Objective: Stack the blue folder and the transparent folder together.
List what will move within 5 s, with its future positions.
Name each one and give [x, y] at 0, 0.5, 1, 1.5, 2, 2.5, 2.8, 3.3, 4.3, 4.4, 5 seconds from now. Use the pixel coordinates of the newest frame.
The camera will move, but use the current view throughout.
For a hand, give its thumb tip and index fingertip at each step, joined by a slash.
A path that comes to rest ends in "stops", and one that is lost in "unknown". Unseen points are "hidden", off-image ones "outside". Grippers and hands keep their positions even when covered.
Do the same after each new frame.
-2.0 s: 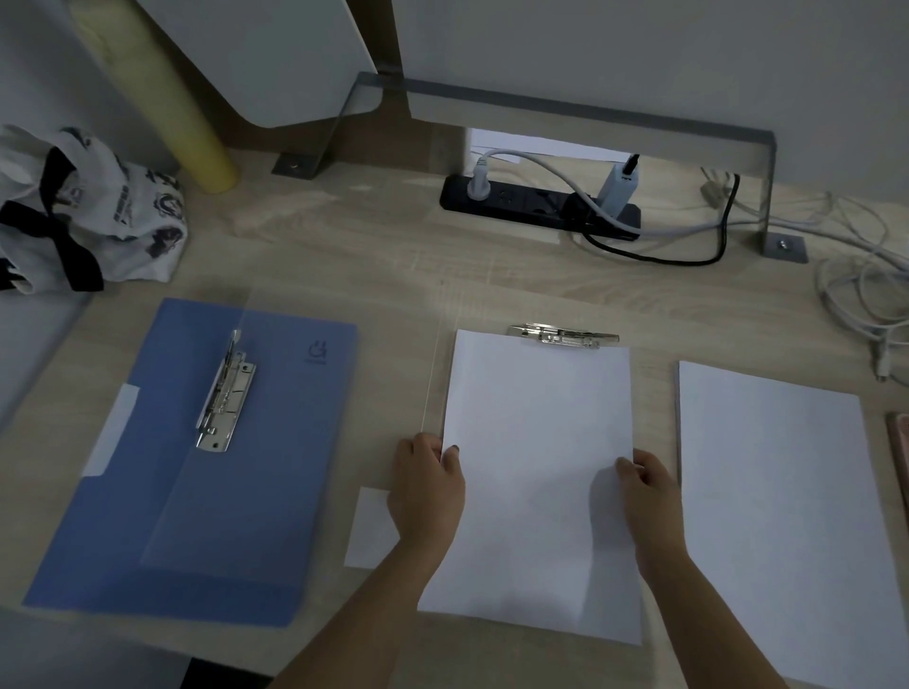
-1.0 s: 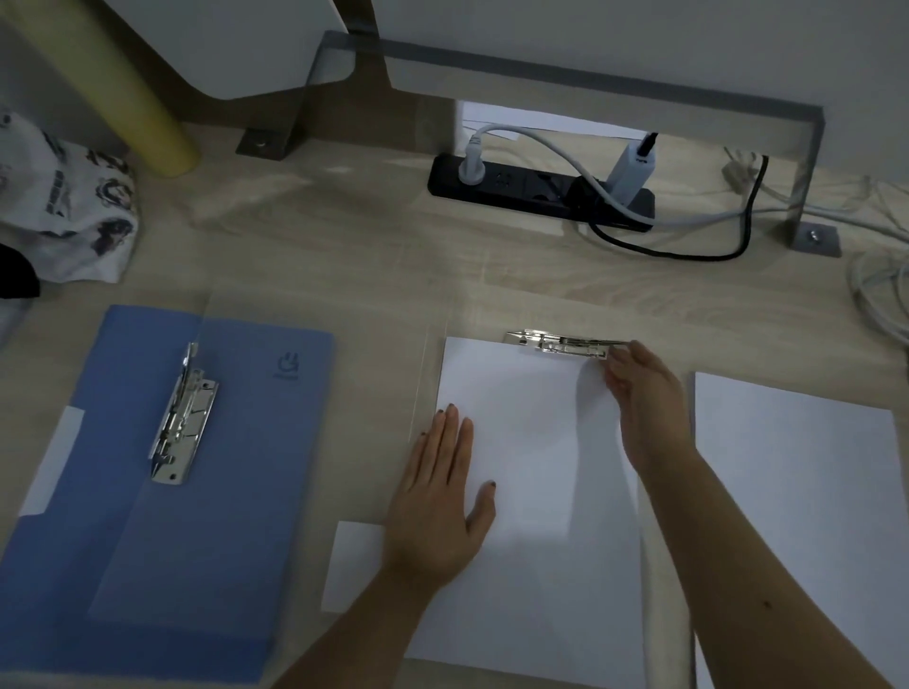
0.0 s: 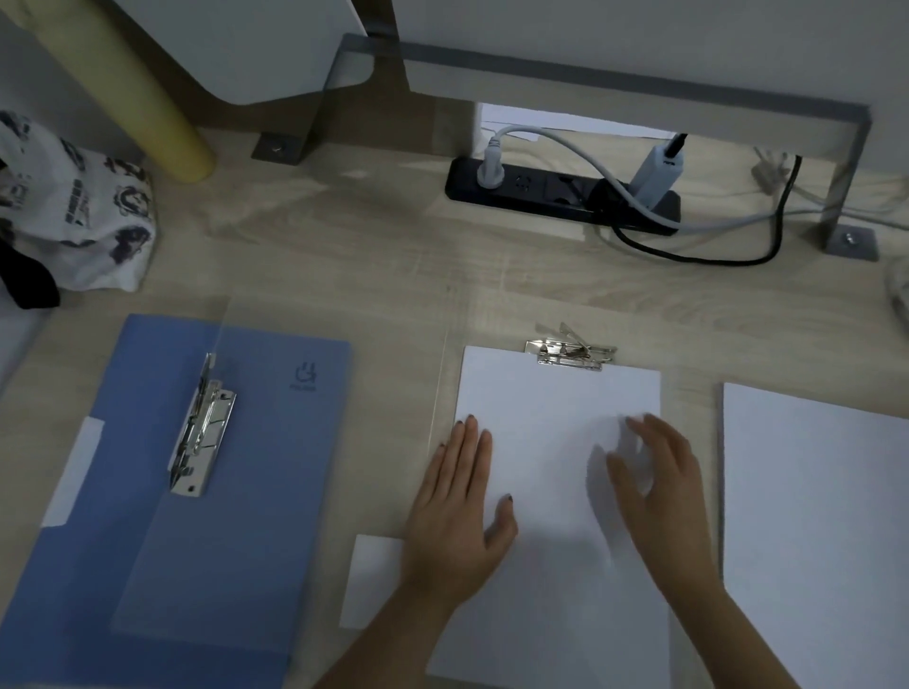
stack of white paper: [554, 519] [564, 535] [563, 537] [564, 532] [555, 526] [521, 532] stops
stack of white paper: [824, 540] [824, 540] [824, 540] [824, 540] [824, 540] [824, 540] [824, 540] [824, 540] [769, 548] [773, 548] [710, 485]
left hand: [503, 494]/[482, 430] [501, 493]/[478, 431] [497, 491]/[474, 430] [499, 488]/[476, 427] [502, 486]/[480, 424] [502, 487]/[479, 425] [504, 488]/[481, 424] [499, 490]/[483, 429] [749, 581]/[708, 507] [746, 597]/[707, 523] [637, 489]/[640, 467]
right hand: [606, 458]/[625, 422] [652, 564]/[658, 532] [658, 533]/[642, 533] [659, 529]/[644, 523] [613, 375]/[625, 331] [537, 363]/[540, 334] [530, 366]/[535, 336] [681, 452]/[684, 416] outside outside outside/[897, 507]

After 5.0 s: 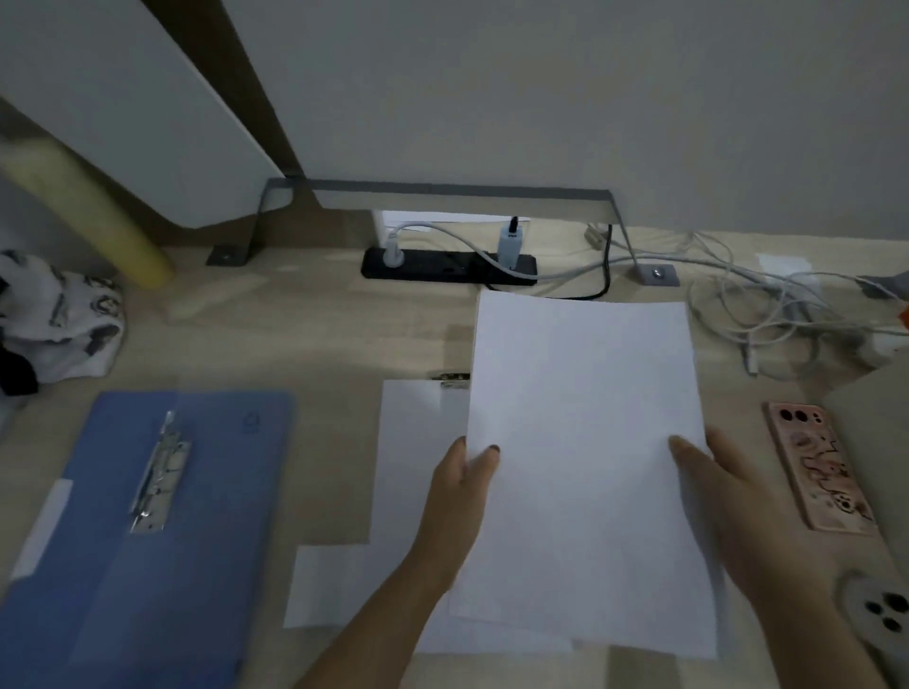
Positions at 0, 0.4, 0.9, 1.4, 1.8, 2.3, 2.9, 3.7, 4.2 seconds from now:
transparent folder: [334, 511] [334, 511] [334, 511] [173, 526] [150, 531] [134, 535] [125, 535] [117, 530] [127, 534]
stack of white paper: [585, 462] [342, 510] [325, 506] [329, 492] [332, 486] [326, 485] [323, 485] stops
left hand: [496, 448]/[503, 436] [203, 494]/[208, 507] [131, 431]/[147, 412] [159, 428]/[181, 422] [145, 431]/[134, 443] [132, 428]/[121, 452] [123, 443]/[131, 463] [115, 464]/[141, 477] [131, 489]/[160, 497]
right hand: [670, 441]/[654, 427] [371, 498]/[359, 476] [322, 503]/[321, 481] [320, 497]/[319, 473] [321, 494]/[338, 466] [320, 491]/[337, 465] stops

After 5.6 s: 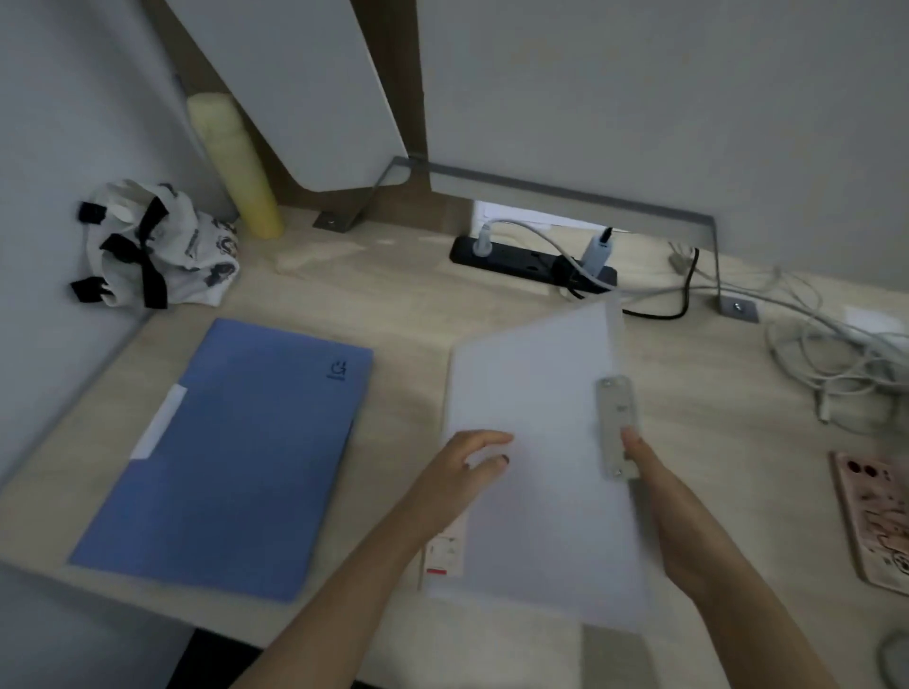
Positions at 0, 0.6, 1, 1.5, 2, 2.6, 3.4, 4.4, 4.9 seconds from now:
blue folder: [241, 455] [241, 455] [264, 463] [259, 472] [452, 445] [539, 475] [534, 386] [362, 379] [322, 330]
transparent folder: [540, 469] [527, 468] [527, 468] [527, 468] [527, 468] [527, 468] [495, 233] [278, 288] [264, 252]
left hand: [506, 455]/[515, 433] [395, 447]/[379, 411] [195, 425]/[162, 398] [185, 412]/[196, 412] [373, 384]/[374, 386] [495, 422]/[458, 409] [458, 386]/[415, 350] [303, 339]/[293, 340] [282, 293]/[286, 288]
right hand: [616, 436]/[572, 440] [532, 468]/[553, 433] [325, 447]/[344, 435] [330, 432]/[325, 444] [523, 409]/[528, 401] [604, 465]/[611, 450] [602, 388]/[621, 349] [412, 384]/[413, 382] [362, 328]/[384, 360]

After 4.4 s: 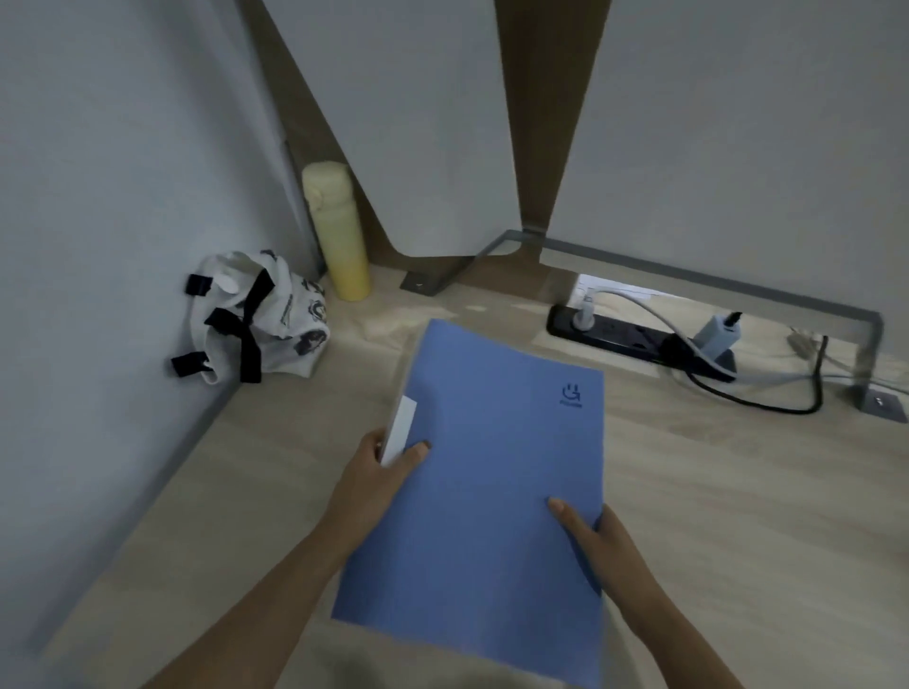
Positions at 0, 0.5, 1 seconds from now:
blue folder: [490, 490] [426, 412] [426, 380]
transparent folder: [405, 384] [371, 328] [378, 286]
left hand: [427, 441]/[408, 435] [386, 371]/[385, 362] [394, 447]/[388, 351]
right hand: [548, 500]/[545, 494] [472, 415]/[488, 448] [421, 457]/[471, 394]

